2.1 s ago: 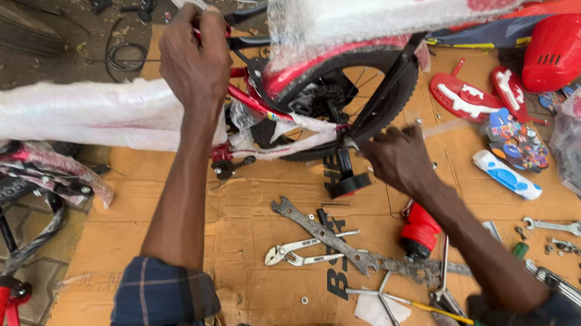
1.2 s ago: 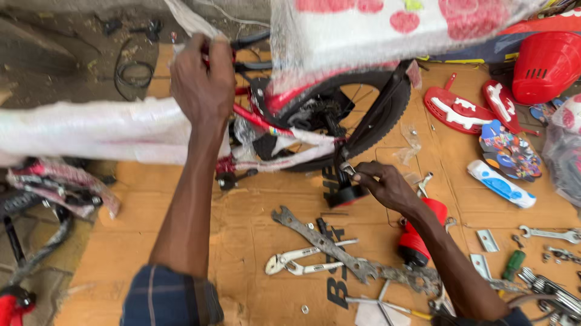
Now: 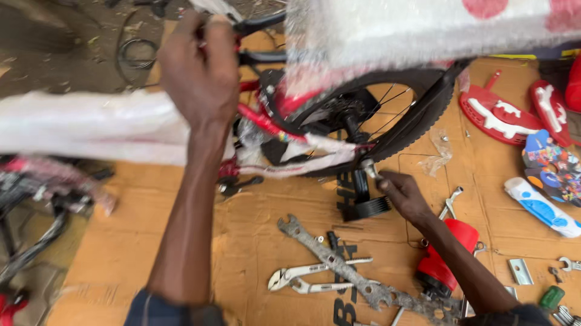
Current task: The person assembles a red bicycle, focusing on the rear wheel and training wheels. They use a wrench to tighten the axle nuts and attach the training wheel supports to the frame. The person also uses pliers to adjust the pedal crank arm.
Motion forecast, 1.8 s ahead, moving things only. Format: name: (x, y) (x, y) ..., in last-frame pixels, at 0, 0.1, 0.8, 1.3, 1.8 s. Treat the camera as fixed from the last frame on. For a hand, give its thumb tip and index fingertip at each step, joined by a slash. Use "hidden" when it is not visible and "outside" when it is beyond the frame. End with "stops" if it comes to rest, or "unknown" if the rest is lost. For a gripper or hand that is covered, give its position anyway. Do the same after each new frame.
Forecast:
long offset ring wrench: (378, 178) (377, 176) (373, 174) (433, 105) (409, 129)
left hand: (213, 22)/(217, 30) (212, 17)/(223, 29) (204, 5)/(200, 29) (207, 14)/(199, 36) (196, 19)/(196, 40)
right hand: (382, 181)/(386, 191) (374, 181)/(375, 184) (389, 175)/(384, 177) (386, 159)/(386, 153) (455, 116)/(474, 121)

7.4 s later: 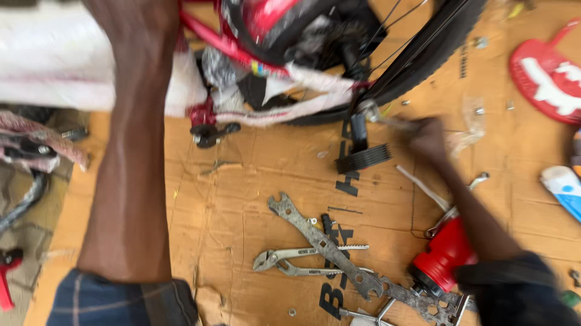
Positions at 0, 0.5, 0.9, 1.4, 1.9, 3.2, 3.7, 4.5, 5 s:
red children's bicycle: hidden hidden hidden (157, 59) (164, 64) (138, 53) (144, 51) (138, 34) (148, 49)
long offset ring wrench: (399, 123) (374, 158) (332, 313) (323, 313) stops
small black brake pad: (327, 224) (327, 224) (327, 224) (316, 164) (297, 53) (281, 57) (282, 51) (288, 44) (290, 52)
right hand: (400, 123)/(403, 126) (397, 159)/(389, 158) (336, 243)/(331, 231) (319, 210)/(320, 192) (290, 45)/(297, 43) (272, 56)/(271, 57) (281, 60)/(282, 62) (286, 49)/(277, 44) (277, 47)/(275, 56)

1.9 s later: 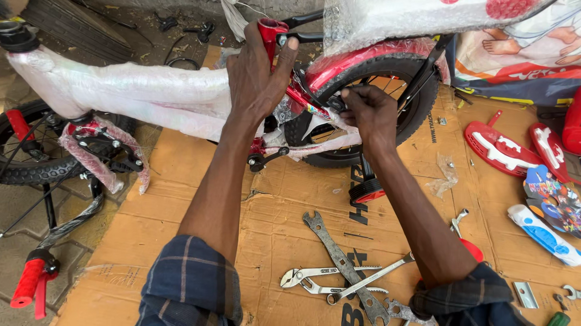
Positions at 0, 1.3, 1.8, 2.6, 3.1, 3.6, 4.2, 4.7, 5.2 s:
red children's bicycle: (277, 95) (252, 94) (253, 94) (255, 84) (256, 93) (253, 97) (254, 126) (256, 137) (256, 98)
flat grey multi-size spanner: (345, 265) (345, 265) (345, 265) (345, 265) (345, 265) (345, 265) (345, 265) (369, 251) (288, 214)
small black brake pad: (337, 103) (325, 106) (326, 103) (331, 99) (331, 103) (327, 103) hidden hidden (331, 105)
left hand: (295, 44)/(261, 20) (106, 86)/(127, 76) unknown
right hand: (344, 91)/(345, 92) (332, 97)/(328, 100) (335, 101)/(333, 104) (340, 94)/(331, 94) (335, 93)/(330, 100) (330, 93)/(327, 100) (354, 139)/(359, 138) (374, 269)/(376, 252) (331, 253)/(328, 248)

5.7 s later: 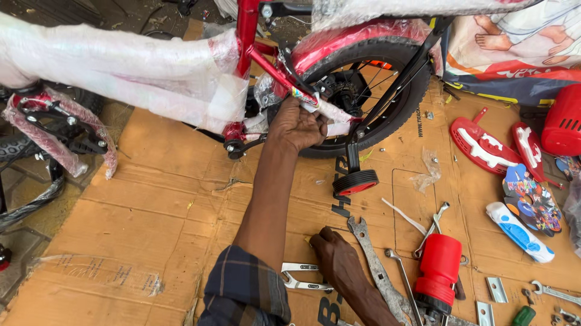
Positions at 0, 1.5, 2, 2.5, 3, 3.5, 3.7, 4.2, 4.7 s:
right hand: (318, 247)/(317, 244) (313, 97)/(317, 90) (317, 95)/(320, 86) (310, 95)/(315, 89) (300, 94)/(324, 108) (293, 97)/(324, 100) (291, 100)/(320, 104) (312, 90)/(321, 100) (311, 87)/(320, 96)

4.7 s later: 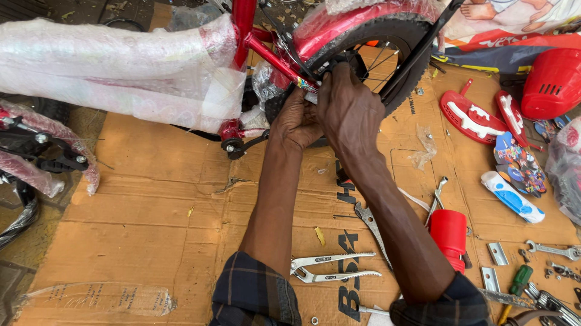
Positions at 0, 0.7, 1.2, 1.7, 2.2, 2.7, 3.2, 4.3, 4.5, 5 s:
red children's bicycle: (240, 58) (241, 58) (239, 60) (237, 55) (236, 55) (235, 55) (236, 54) (252, 80) (255, 84) (240, 63)
red plastic water bottle: (448, 240) (448, 240) (448, 240) (448, 240) (448, 240) (448, 240) (448, 240) (448, 240) (452, 237) (447, 284)
left hand: (309, 83)/(314, 88) (313, 113)/(308, 102) (293, 100)/(298, 95) (301, 88)/(311, 89) (306, 79)/(316, 85) (307, 77)/(313, 86) (307, 78)/(316, 85) (304, 81)/(315, 82) (307, 74)/(322, 77) (308, 76)/(330, 75)
right hand: (328, 73)/(337, 82) (337, 80)/(336, 83) (334, 79)/(337, 77) (334, 77)/(336, 74) (335, 77)/(337, 78) (337, 72)/(342, 77) (329, 76)/(336, 77) (405, 147)/(408, 154) (450, 195)/(448, 194) (425, 203)/(433, 204)

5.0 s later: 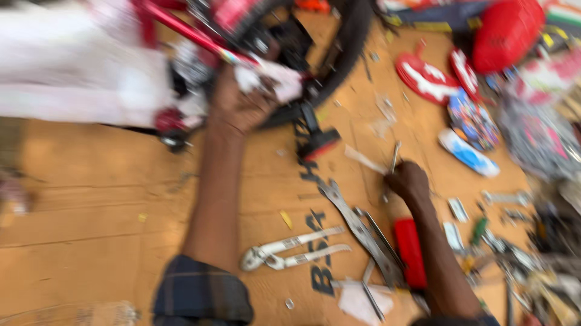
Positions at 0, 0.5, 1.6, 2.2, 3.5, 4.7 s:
red children's bicycle: (154, 38) (148, 30) (155, 28) (150, 32) (144, 28) (144, 28)
smaller offset ring wrench: (394, 168) (301, 80) (269, 50) (244, 69) (276, 3) hidden
left hand: (241, 49)/(266, 47) (244, 52)/(255, 57) (245, 50)/(256, 60) (243, 53)/(256, 62) (228, 50)/(253, 55) (232, 55)/(248, 60)
right hand: (386, 174)/(394, 174) (341, 75)/(331, 69) (303, 46)/(297, 47) (282, 61)/(281, 68) (269, 46)/(272, 44) (253, 30)/(249, 20)

